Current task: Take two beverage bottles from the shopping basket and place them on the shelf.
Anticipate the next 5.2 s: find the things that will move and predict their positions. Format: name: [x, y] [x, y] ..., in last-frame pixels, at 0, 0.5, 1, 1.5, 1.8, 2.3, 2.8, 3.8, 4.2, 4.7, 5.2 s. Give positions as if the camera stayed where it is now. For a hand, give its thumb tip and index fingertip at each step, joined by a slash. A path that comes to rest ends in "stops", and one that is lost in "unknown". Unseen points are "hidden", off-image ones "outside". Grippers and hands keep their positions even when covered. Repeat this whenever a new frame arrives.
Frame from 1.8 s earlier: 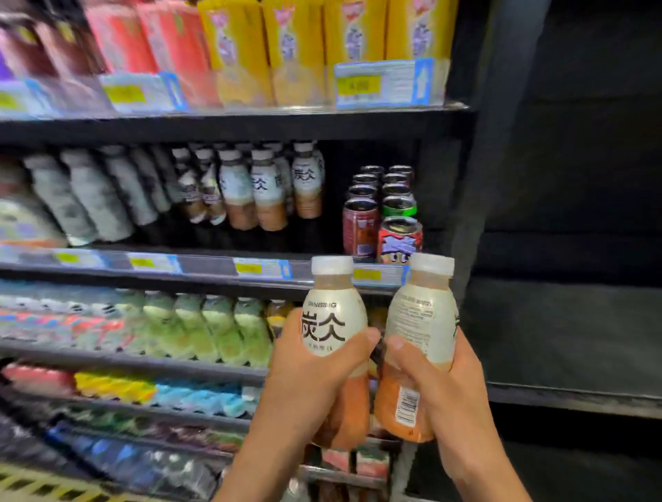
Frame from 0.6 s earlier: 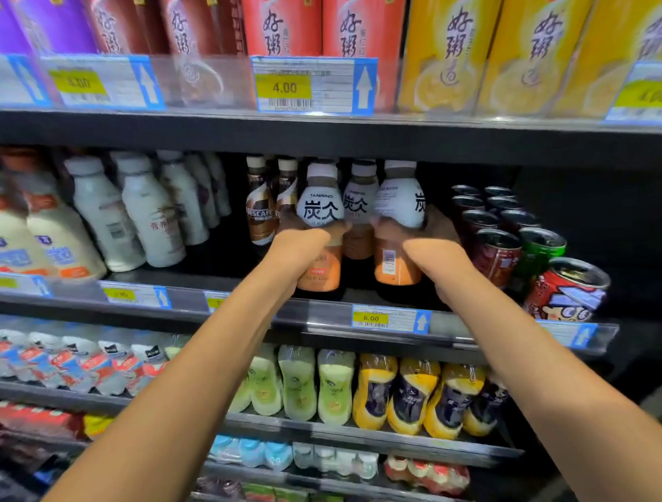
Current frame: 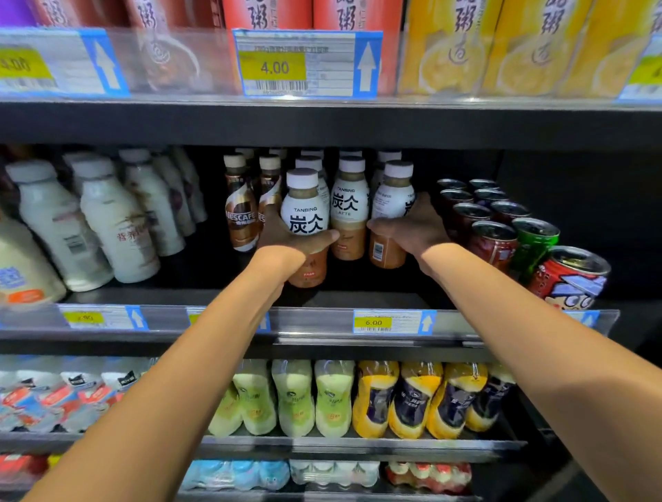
left hand: [338, 233]/[294, 207] [339, 228]/[304, 213] [340, 225]/[293, 202] [342, 229]/[297, 213] [340, 228]/[294, 210] [402, 249]/[382, 254] outside outside outside outside outside
right hand: [368, 223]/[401, 202] [358, 217]/[391, 202] [359, 215]/[386, 202] [364, 218]/[389, 204] [365, 215]/[395, 204] [422, 227]/[448, 249] outside outside outside outside outside

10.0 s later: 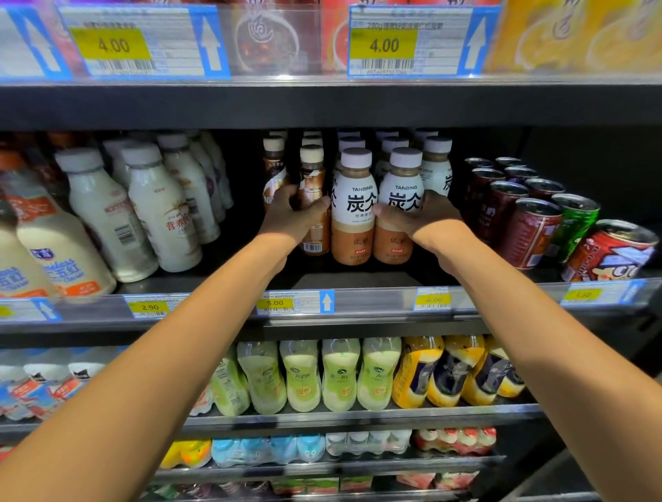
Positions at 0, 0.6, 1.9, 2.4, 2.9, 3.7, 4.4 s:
left hand: [328, 196]/[306, 189] [493, 281]/[471, 277] outside outside outside outside outside
right hand: [369, 203]/[392, 197] [501, 288]/[511, 294] outside outside outside outside outside

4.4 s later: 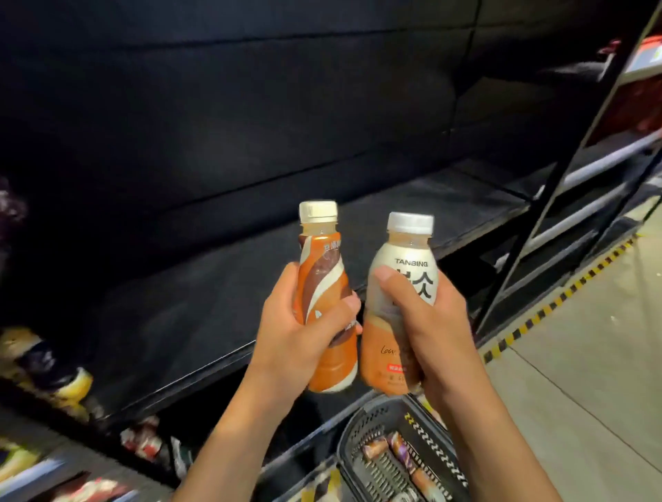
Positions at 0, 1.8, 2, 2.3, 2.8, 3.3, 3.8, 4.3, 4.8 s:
brown Nescafe bottle: [325, 298] hidden hidden outside outside outside outside stops
white and tan Tanbing coffee bottle: [399, 304] outside outside outside outside outside outside stops
right hand: [374, 275]/[383, 278] outside unknown

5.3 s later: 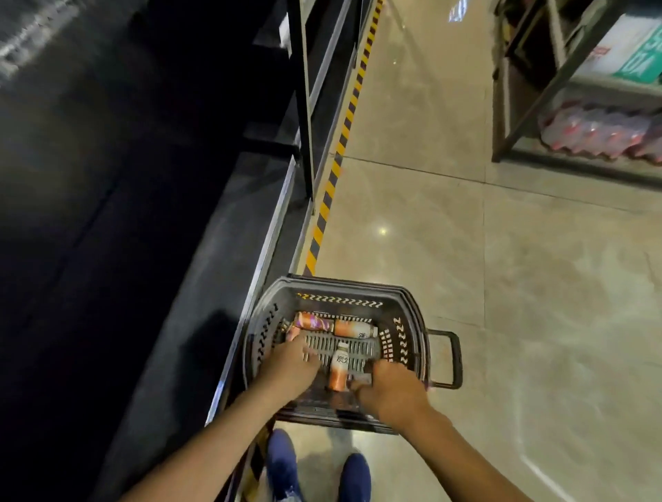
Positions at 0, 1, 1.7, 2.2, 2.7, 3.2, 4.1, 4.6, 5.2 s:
purple and orange Nescafe bottle: [293, 333] [299, 343] [336, 332] hidden hidden hidden hidden hidden hidden
white and tan Tanbing coffee bottle: [339, 368] [343, 358] [395, 344] hidden hidden hidden hidden hidden hidden
left hand: [315, 353]/[312, 357] [309, 342]/[292, 341] [359, 332]/[347, 319] unknown
right hand: [350, 381]/[358, 382] [332, 358]/[346, 363] [370, 330]/[386, 328] unknown

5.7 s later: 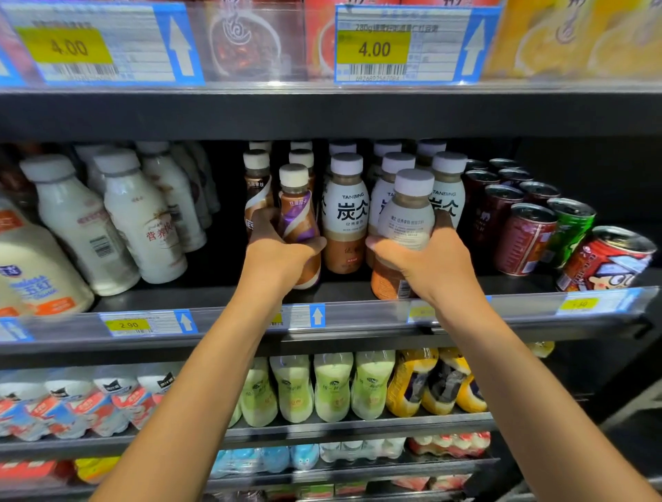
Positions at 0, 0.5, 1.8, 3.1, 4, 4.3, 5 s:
left hand: [325, 238]/[287, 211] [309, 227]/[284, 218] outside outside outside outside outside
right hand: [370, 238]/[398, 239] [438, 262]/[445, 258] outside outside outside outside outside

